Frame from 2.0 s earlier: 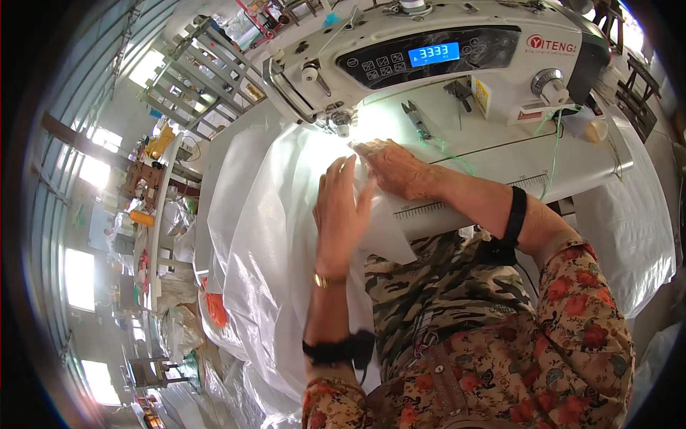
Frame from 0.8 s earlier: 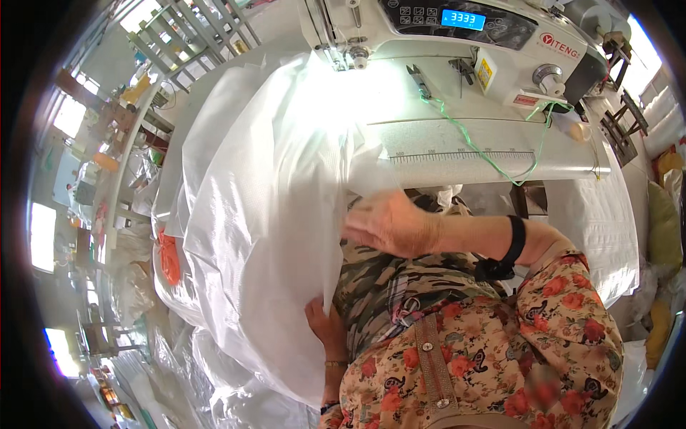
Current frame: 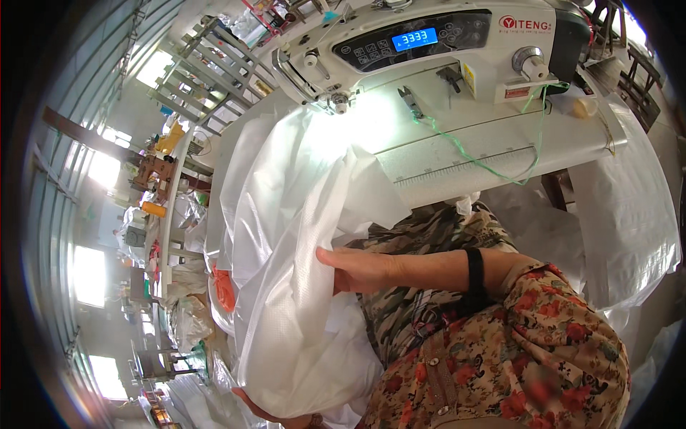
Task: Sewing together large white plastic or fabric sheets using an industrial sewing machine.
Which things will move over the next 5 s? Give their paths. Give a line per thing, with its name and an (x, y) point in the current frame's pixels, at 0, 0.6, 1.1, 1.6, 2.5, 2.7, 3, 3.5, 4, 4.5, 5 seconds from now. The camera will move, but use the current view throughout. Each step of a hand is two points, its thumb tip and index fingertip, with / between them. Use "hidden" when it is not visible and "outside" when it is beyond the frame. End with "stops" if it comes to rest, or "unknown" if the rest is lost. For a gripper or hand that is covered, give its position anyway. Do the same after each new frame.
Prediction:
white woven sack with plastic liner: (295, 247) (293, 238) (297, 239) (300, 235) (293, 237) (289, 243) (281, 255) (279, 262) (288, 251) (284, 210) (275, 252)
left hand: (247, 387)/(244, 366) (262, 366)/(245, 353) (237, 351)/(239, 350) (326, 301)/(320, 286) (351, 252)/(352, 250) (360, 250)/(357, 257) (372, 250)/(366, 258) (376, 255)/(373, 250) (348, 226)/(354, 242) (357, 226)/(343, 234) (377, 254)/(375, 247)
right hand: (313, 246)/(291, 271) (343, 195)/(330, 191) (337, 223)/(332, 246) (361, 353)/(352, 331) (397, 215)/(404, 215) (404, 224)/(411, 218) (383, 230)/(382, 219) (375, 237)/(370, 227) (384, 257)/(363, 231) (306, 281)/(297, 275) (382, 229)/(375, 224)

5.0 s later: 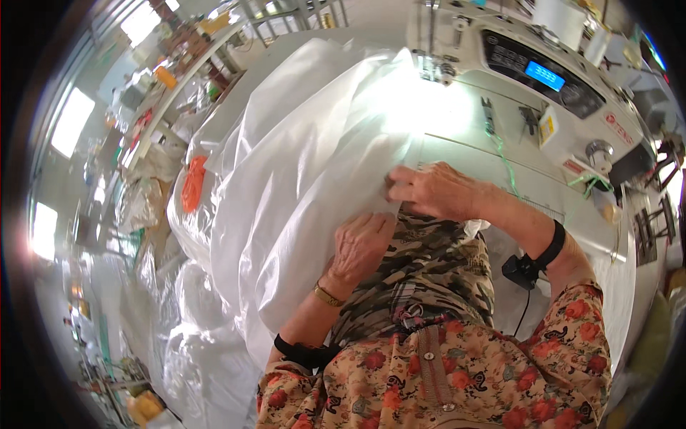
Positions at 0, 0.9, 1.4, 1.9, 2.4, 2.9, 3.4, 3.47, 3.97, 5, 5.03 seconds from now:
white woven sack with plastic liner: (305, 172) (317, 193) (316, 201) (314, 199) (318, 200) (318, 203) (320, 204) (320, 204) (319, 202) (309, 192) (308, 190)
left hand: (387, 229)/(390, 221) (375, 231)/(391, 219) (385, 219)/(401, 214) (388, 237)/(407, 239) (384, 228)/(395, 251) (385, 222)/(392, 253) (399, 228)/(407, 245) (401, 230)/(408, 249) (386, 235)/(403, 258) (392, 227)/(394, 223) (394, 227)/(396, 224)
right hand: (407, 208)/(403, 199) (418, 214)/(404, 210) (419, 216)/(408, 212) (418, 216)/(403, 209) (420, 220)/(409, 217) (416, 221)/(414, 218) (417, 224)/(412, 221) (416, 224)/(411, 220) (415, 227)/(413, 222) (410, 222)/(407, 214) (410, 218)/(408, 210)

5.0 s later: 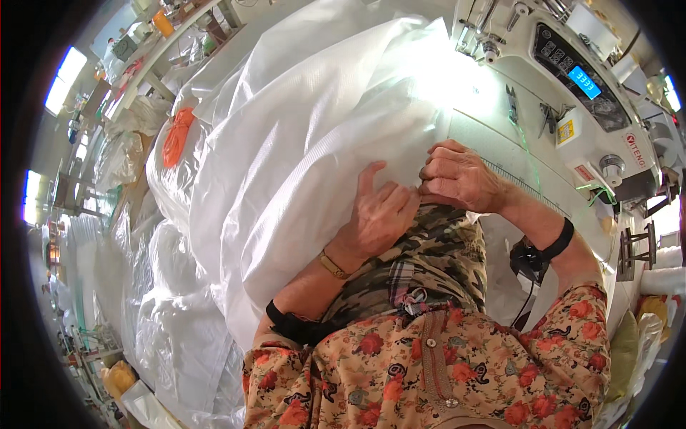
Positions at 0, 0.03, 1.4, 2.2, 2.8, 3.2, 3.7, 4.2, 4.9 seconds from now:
white woven sack with plastic liner: (316, 150) (316, 148) (342, 106) (339, 99) (328, 77) (331, 94) (333, 81) (331, 72) (328, 72)
left hand: (407, 202)/(410, 197) (409, 202)/(412, 199) (414, 202)/(414, 201) (419, 191)/(418, 197) (427, 134)/(437, 135) (441, 143)/(441, 141) (440, 124)/(438, 124) (433, 111)/(437, 113) (425, 103)/(427, 100)
right hand: (428, 199)/(428, 190) (429, 194)/(428, 185) (423, 143)/(439, 125) (434, 125)/(448, 96) (432, 134)/(442, 94) (452, 117)/(449, 99) (444, 110)/(443, 101) (444, 111)/(440, 102) (439, 117)/(437, 104)

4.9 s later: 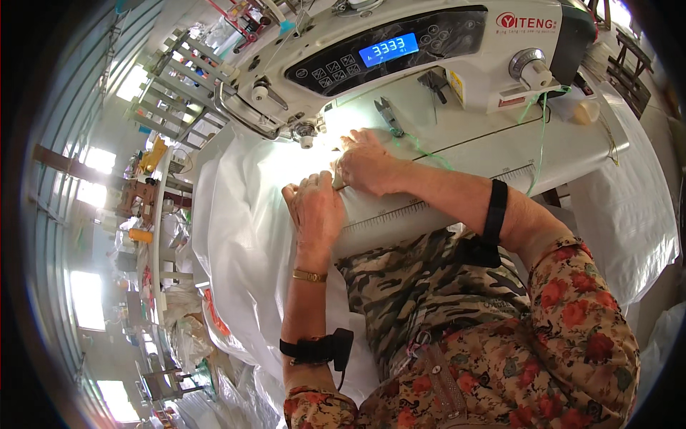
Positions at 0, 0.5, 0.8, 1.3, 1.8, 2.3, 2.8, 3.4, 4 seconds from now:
white woven sack with plastic liner: (252, 236) (254, 229) (254, 227) (249, 231) (252, 229) (255, 232) (251, 230) (249, 235) (246, 252)
black thread snips on green string: (389, 117) (389, 117) (389, 117) (389, 117) (389, 117) (389, 117) (389, 117) (382, 124) (376, 130)
left hand: (329, 192)/(328, 187) (337, 210)/(337, 207) (335, 208)/(335, 206) (326, 179)/(325, 176) (327, 176)/(326, 173) (328, 182)/(327, 180) (329, 195)/(330, 187) (314, 167)/(313, 165) (300, 183)/(300, 186)
right hand: (354, 183)/(346, 171) (346, 175)/(340, 173) (351, 182)/(344, 175) (346, 179)/(350, 174) (323, 138)/(331, 124) (326, 131)/(330, 128) (326, 132)/(330, 126) (337, 157)/(340, 148) (383, 143)/(385, 135)

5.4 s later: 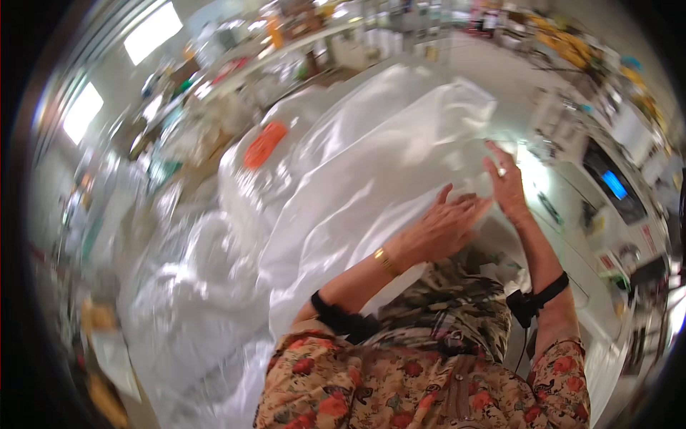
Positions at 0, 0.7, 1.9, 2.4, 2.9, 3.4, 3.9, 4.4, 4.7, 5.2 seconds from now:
white woven sack with plastic liner: (370, 177) (388, 197) hidden hidden hidden hidden hidden hidden hidden hidden
white woven plastic sheet: hidden (318, 187) (318, 187) (318, 187) (318, 187) (325, 192) (310, 197) (305, 257) (292, 252) (404, 272)
left hand: (472, 232)/(480, 200) (376, 248)/(384, 245) (142, 330)/(145, 333) (305, 229)/(300, 226) (316, 223)/(312, 217) (286, 203)/(288, 205) (316, 240)/(316, 241) (377, 291)/(376, 295) (150, 262)/(137, 248) (418, 198)/(425, 183)
right hand: (485, 160)/(488, 143) (449, 206)/(438, 186) (453, 167)/(451, 157) (465, 177)/(463, 165) (467, 182)/(465, 168) (465, 182)/(465, 169) (430, 209)/(426, 183) (407, 215)/(405, 196) (447, 238)/(437, 223) (452, 212)/(473, 184)

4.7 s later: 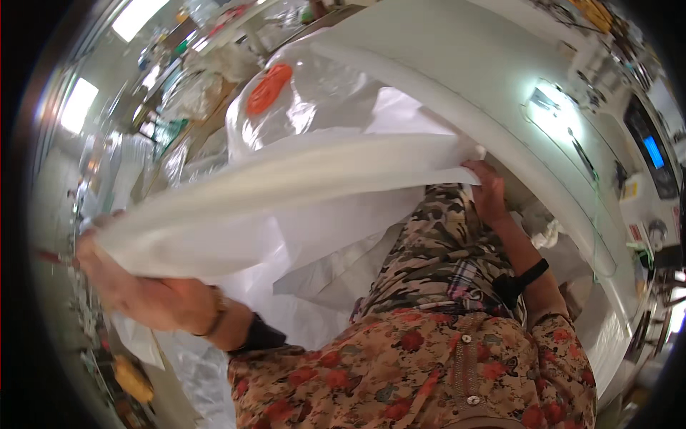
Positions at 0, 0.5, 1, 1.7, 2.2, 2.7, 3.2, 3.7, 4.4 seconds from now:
white woven plastic sheet: (300, 193) (451, 216) (545, 193) (410, 116) (671, 239) (532, 160) (463, 161) (443, 165) (440, 163)
left hand: (127, 229)/(116, 216) (461, 122)/(472, 102) (597, 45)/(596, 37) unknown
right hand: (476, 180)/(466, 162) (500, 145)/(525, 113) (513, 164)/(514, 145) (555, 295)/(549, 298) (578, 261)/(586, 256) (535, 300)/(527, 309) (501, 343)/(504, 343) (568, 236)/(569, 215) (517, 146)/(516, 111)

